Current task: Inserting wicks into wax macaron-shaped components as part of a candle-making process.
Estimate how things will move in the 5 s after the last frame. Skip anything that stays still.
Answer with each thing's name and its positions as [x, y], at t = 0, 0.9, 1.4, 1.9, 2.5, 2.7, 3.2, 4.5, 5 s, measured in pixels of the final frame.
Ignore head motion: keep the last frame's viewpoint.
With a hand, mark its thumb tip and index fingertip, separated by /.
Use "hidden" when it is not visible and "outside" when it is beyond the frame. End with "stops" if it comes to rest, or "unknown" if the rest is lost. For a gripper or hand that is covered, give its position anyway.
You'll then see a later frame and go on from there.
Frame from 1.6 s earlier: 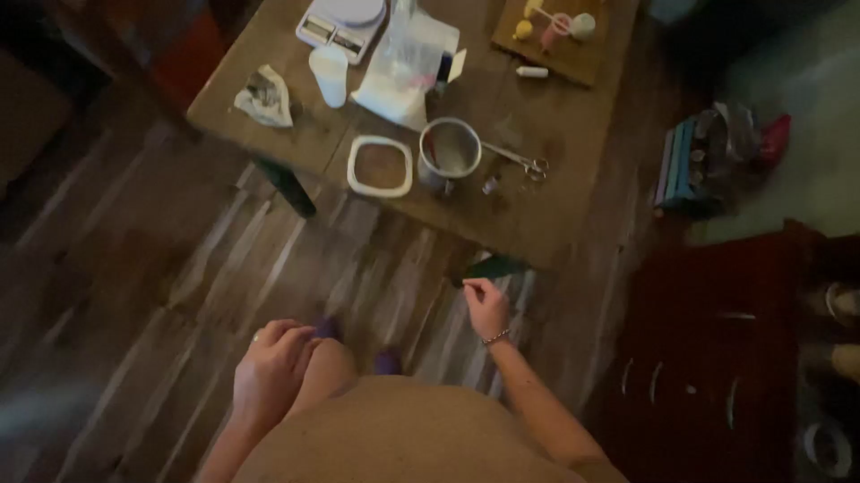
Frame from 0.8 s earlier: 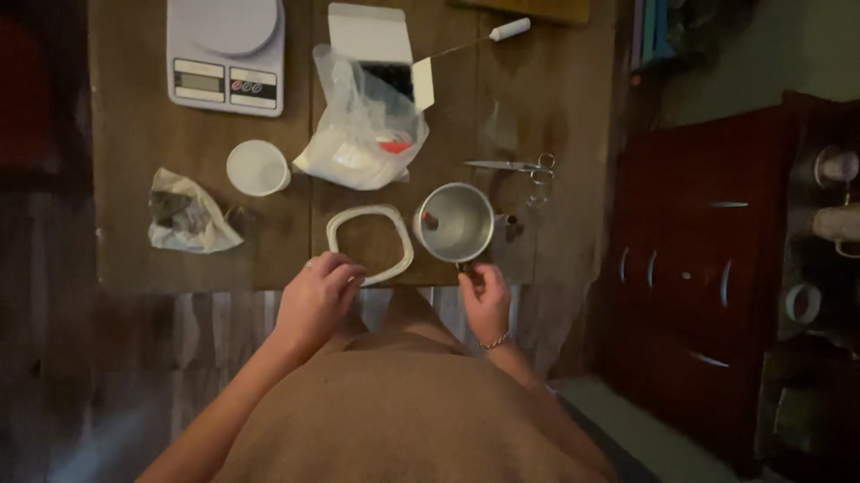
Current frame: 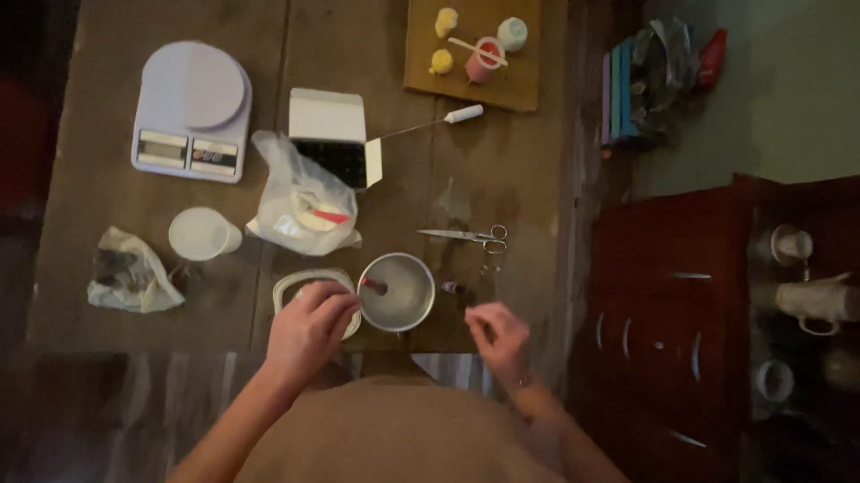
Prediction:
yellow wax macaron: [441, 60] [441, 60] [462, 74] [460, 80] [369, 167] [351, 222] [383, 259] [388, 270] [387, 271]
left hand: [355, 310]/[353, 301] [367, 281]/[362, 272] [355, 288]/[351, 279] [354, 289]/[350, 281] [364, 258]/[362, 248] [369, 246]/[369, 230] [379, 261]/[378, 253] [378, 262]/[375, 260] [378, 267]/[379, 260]
right hand: [469, 317]/[473, 312] [478, 80]/[500, 71] [477, 89]/[495, 80] [477, 94]/[495, 86] [423, 203]/[438, 166] [393, 250]/[400, 209] [387, 283]/[393, 246] [387, 294]/[390, 253] [390, 294]/[388, 252]

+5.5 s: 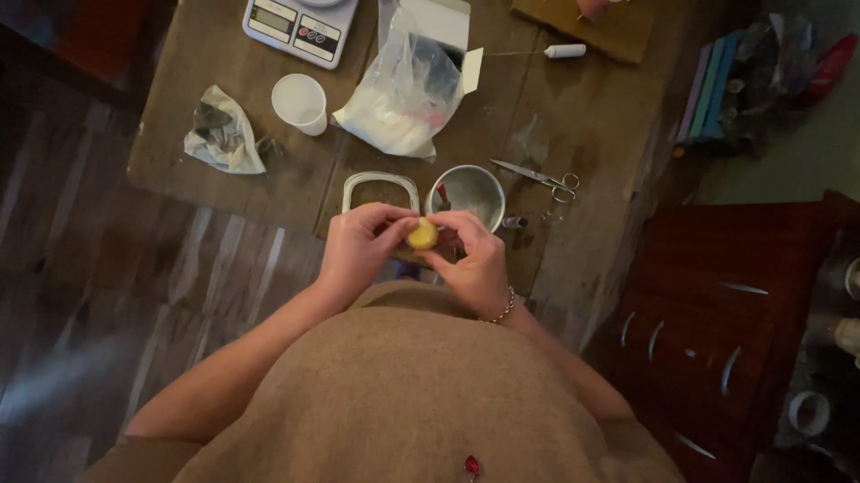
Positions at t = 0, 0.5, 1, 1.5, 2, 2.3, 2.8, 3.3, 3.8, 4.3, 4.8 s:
left hand: [411, 222]/[411, 216] [406, 224]/[405, 220] [405, 224]/[405, 218] [403, 224]/[402, 220] [402, 223]/[400, 219] [402, 222]/[402, 218] [394, 215]/[395, 221] [381, 214]/[384, 216] [398, 222]/[398, 217] stops
right hand: [419, 254]/[431, 218] [419, 256]/[427, 217] [414, 252]/[428, 217] [412, 255]/[425, 218] [412, 254]/[421, 216] [420, 254]/[417, 214] [408, 256]/[410, 211] [410, 254]/[413, 208] [409, 254]/[409, 210] [401, 262]/[406, 214] [403, 263]/[404, 216]

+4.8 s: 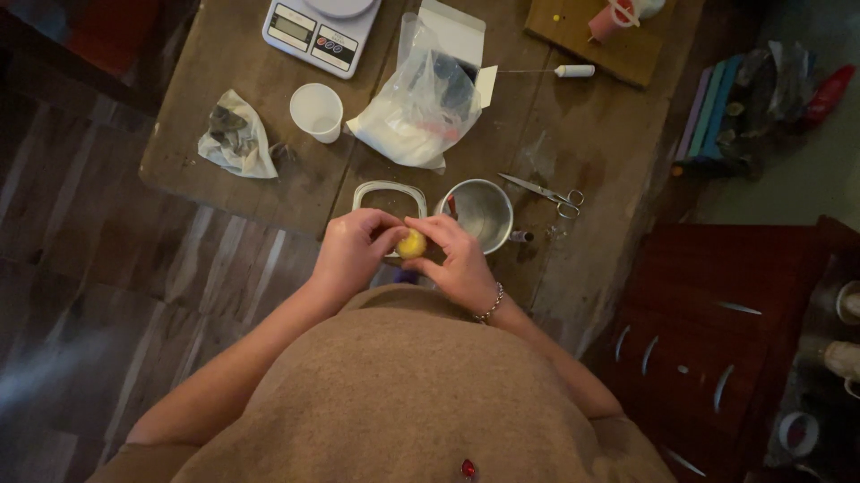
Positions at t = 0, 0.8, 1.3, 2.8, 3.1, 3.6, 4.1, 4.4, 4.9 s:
left hand: [402, 232]/[398, 226] [389, 260]/[409, 239] [401, 250]/[406, 239] [401, 248]/[403, 237] [397, 249]/[397, 233] [392, 247]/[403, 237] [394, 247]/[401, 242] stops
right hand: [407, 267]/[408, 220] [416, 259]/[416, 224] [416, 255]/[418, 224] [417, 248]/[421, 231] [417, 251]/[420, 235] [419, 249]/[418, 238] [416, 251]/[412, 232] [415, 248]/[411, 231] [423, 246]/[416, 233]

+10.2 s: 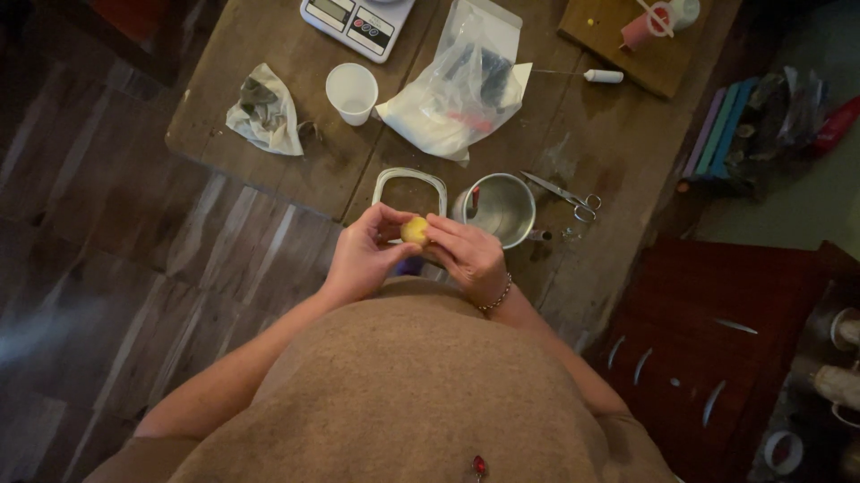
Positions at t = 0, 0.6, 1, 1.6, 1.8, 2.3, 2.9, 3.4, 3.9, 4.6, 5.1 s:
yellow wax macaron: [415, 231] [414, 232] [417, 227] [421, 232] [420, 233] [424, 233] [420, 237] [411, 230] [398, 226] [401, 226] [406, 231]
left hand: [416, 246]/[408, 223] [414, 246]/[407, 223] [419, 245]/[405, 220] [423, 253]/[408, 226] [421, 252]/[410, 226] [423, 251]/[415, 221] [416, 231]/[416, 224] [411, 224]/[409, 217] [394, 225]/[390, 214] [396, 222]/[397, 213] [403, 226]/[406, 215]
right hand: [429, 247]/[431, 228] [427, 248]/[432, 234] [445, 224]/[437, 212] [437, 225]/[431, 219] [436, 225]/[431, 219] [441, 221]/[437, 214] [435, 225]/[435, 215] [425, 226]/[425, 216] [415, 218]/[410, 211] [418, 225]/[412, 206] [420, 226]/[418, 214]

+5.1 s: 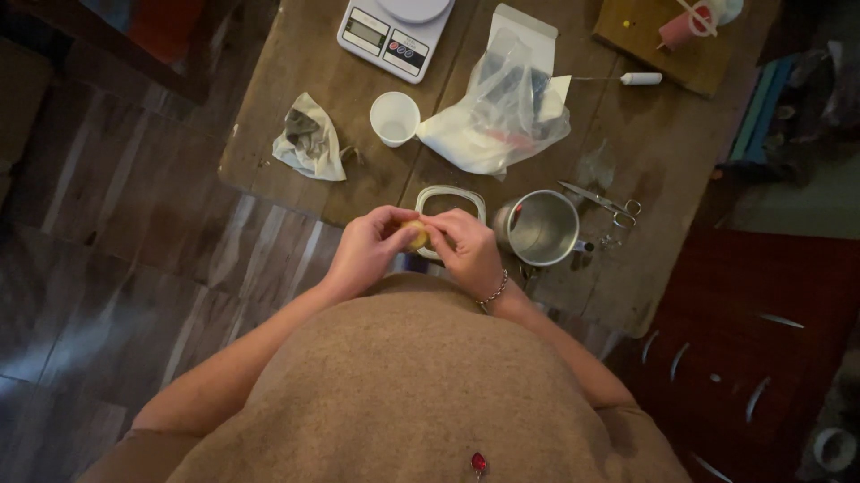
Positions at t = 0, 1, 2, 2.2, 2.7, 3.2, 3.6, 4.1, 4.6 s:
left hand: [413, 229]/[416, 219] [424, 248]/[417, 214] [420, 254]/[422, 220] [420, 254]/[422, 221] [426, 248]/[423, 213] [424, 255]/[421, 219] stops

